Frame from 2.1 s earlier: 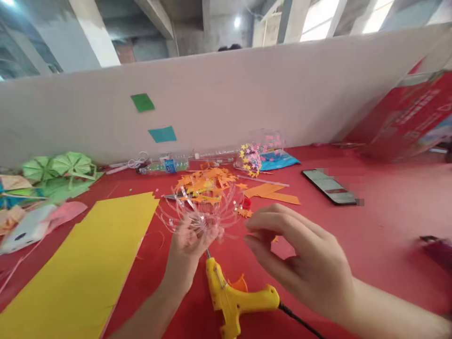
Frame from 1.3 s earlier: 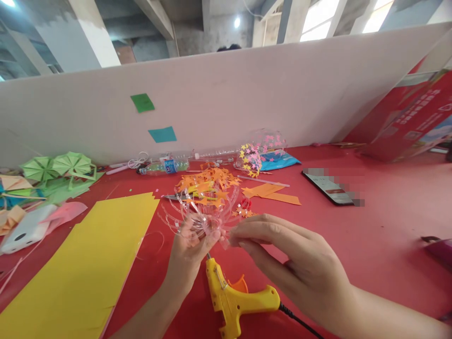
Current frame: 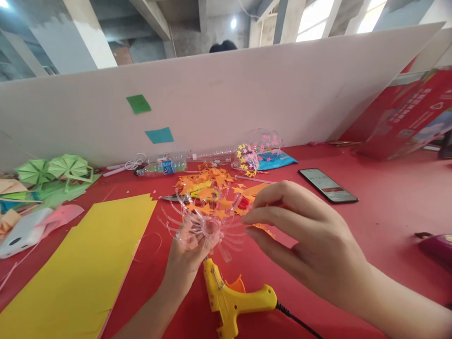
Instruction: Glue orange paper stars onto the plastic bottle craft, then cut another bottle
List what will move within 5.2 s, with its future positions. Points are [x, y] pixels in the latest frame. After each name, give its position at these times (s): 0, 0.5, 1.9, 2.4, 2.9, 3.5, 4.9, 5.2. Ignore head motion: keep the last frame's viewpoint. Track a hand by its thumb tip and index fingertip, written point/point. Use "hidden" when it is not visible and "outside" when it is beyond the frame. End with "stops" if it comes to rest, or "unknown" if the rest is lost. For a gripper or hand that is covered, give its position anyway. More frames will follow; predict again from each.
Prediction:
clear plastic bottle flower craft: [204, 219] [208, 226] [202, 220] [201, 216] [205, 220] [202, 220] [194, 217] [197, 217]
left hand: [217, 232]/[209, 224] [224, 236]/[212, 230] [221, 236]/[210, 225] [218, 232]/[209, 223] [221, 236]/[212, 226] [218, 233]/[206, 228] [204, 220]/[195, 219] [210, 223]/[198, 217]
right hand: [255, 222]/[246, 226] [264, 227]/[253, 239] [251, 233]/[234, 223] [248, 232]/[230, 222] [248, 227]/[244, 237] [248, 230]/[238, 229] [246, 228]/[240, 239] [235, 249]/[225, 250]

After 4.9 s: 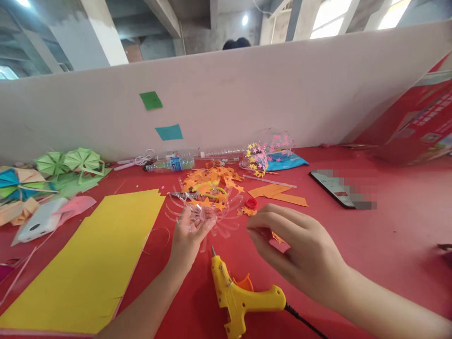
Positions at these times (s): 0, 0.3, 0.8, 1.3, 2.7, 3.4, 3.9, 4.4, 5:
clear plastic bottle flower craft: [203, 214] [206, 214] [209, 217] [208, 216] [210, 218] [213, 219] [212, 219] [211, 219] [207, 215]
left hand: [213, 218]/[204, 216] [219, 221]/[207, 214] [228, 226]/[211, 219] [226, 224]/[211, 219] [227, 225]/[214, 221] [227, 227]/[214, 222] [227, 228]/[214, 222] [228, 227]/[215, 224] [224, 223]/[211, 219]
right hand: [259, 227]/[252, 238] [248, 247]/[237, 248] [240, 246]/[232, 244] [242, 245]/[235, 248] [241, 254]/[231, 262] [257, 250]/[247, 266] [258, 242]/[251, 243] [242, 249]/[235, 252] [266, 235]/[256, 240]

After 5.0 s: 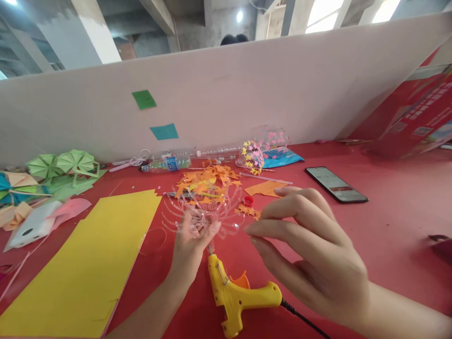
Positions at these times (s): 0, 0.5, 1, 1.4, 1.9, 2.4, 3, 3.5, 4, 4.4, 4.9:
right hand: [259, 233]/[248, 238] [235, 259]/[225, 251] [239, 259]/[228, 269] [240, 257]/[234, 269] [238, 259]/[229, 254] [241, 259]/[227, 249] [249, 267]/[229, 272] [245, 264]/[227, 264] [258, 235]/[245, 234] [232, 228]/[228, 205] [232, 231]/[234, 215]

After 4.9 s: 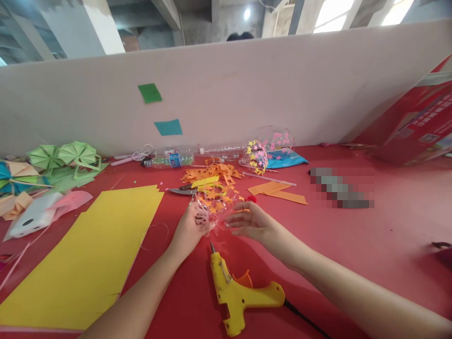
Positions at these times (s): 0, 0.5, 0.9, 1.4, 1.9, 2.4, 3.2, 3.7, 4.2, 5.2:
left hand: [217, 223]/[205, 209] [202, 229]/[199, 208] [179, 210]/[184, 198] [174, 202]/[175, 214] [179, 207]/[175, 211] [184, 209]/[180, 210] [182, 208]/[178, 209] [181, 208]/[176, 207] [177, 208]/[174, 206] [237, 256]/[238, 263]
right hand: [237, 230]/[239, 213] [246, 229]/[245, 218] [253, 217]/[252, 211] [280, 202]/[278, 202] [283, 205]/[280, 205] [282, 206]/[278, 206] [269, 220]/[272, 225] [262, 206]/[263, 203] [264, 201]/[264, 196] [250, 253]/[246, 256]

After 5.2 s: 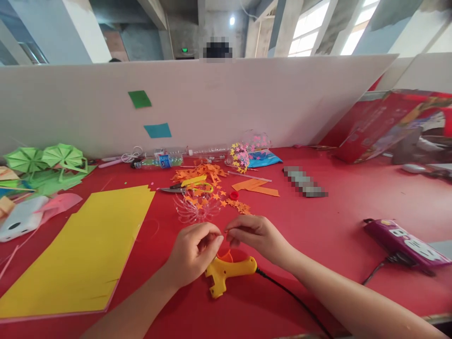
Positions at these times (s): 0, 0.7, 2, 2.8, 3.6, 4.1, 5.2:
yellow hot glue gun: [226, 269] [226, 269] [249, 246] [250, 246] [250, 247] [251, 247] [246, 252]
small orange paper star: [225, 234] [222, 245] [205, 222] [205, 222] [205, 221] [205, 221] [201, 221]
left hand: [219, 236]/[220, 242] [212, 242]/[214, 252] [198, 223]/[201, 229] [198, 224]/[201, 230] [198, 223]/[202, 230] [198, 223]/[201, 230] [194, 222]/[196, 228]
right hand: [229, 232]/[227, 236] [226, 251]/[222, 252] [239, 256]/[247, 256] [240, 255]/[250, 258] [237, 255]/[251, 259] [237, 256]/[251, 260] [237, 260]/[241, 259]

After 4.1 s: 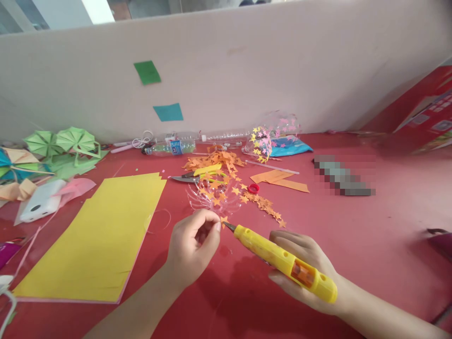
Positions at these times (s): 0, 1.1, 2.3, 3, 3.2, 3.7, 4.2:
yellow hot glue gun: [282, 260] [275, 263] [261, 260] stops
small orange paper star: [224, 221] [219, 222] [242, 238] [242, 204] [242, 202] [239, 208] [240, 209]
left hand: [215, 223]/[219, 231] [210, 223]/[214, 230] [238, 238]/[239, 247] [235, 209]/[233, 206] [234, 208]/[235, 205] [232, 211]/[237, 208] [232, 210]/[238, 208]
right hand: [266, 271]/[282, 274] [264, 273]/[267, 270] [255, 233]/[256, 240] [247, 206]/[253, 208] [248, 208]/[254, 210] stops

